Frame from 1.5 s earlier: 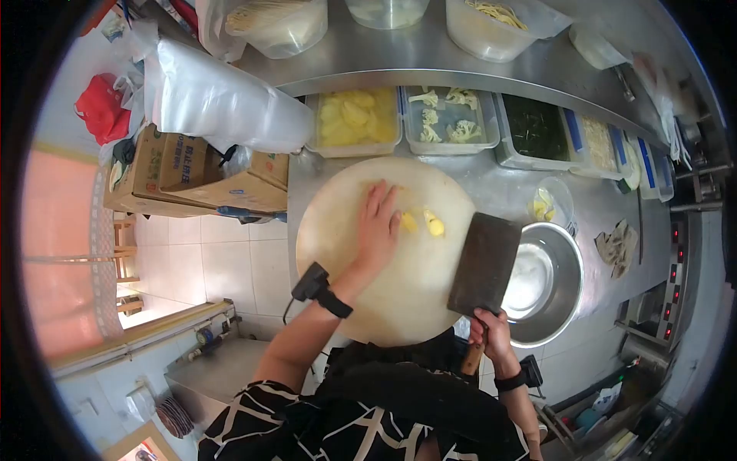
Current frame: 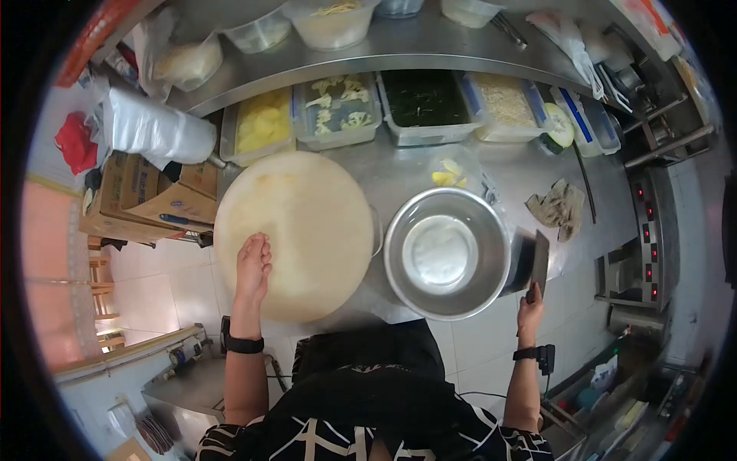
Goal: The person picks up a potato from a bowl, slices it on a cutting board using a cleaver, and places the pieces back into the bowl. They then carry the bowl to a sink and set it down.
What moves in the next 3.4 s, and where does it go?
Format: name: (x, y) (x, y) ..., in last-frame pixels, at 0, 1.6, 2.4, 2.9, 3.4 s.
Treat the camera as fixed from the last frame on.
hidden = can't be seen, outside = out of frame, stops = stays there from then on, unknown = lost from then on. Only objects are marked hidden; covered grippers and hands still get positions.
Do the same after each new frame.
large stainless steel bowl: (447, 254) hidden outside (472, 447) (481, 440)

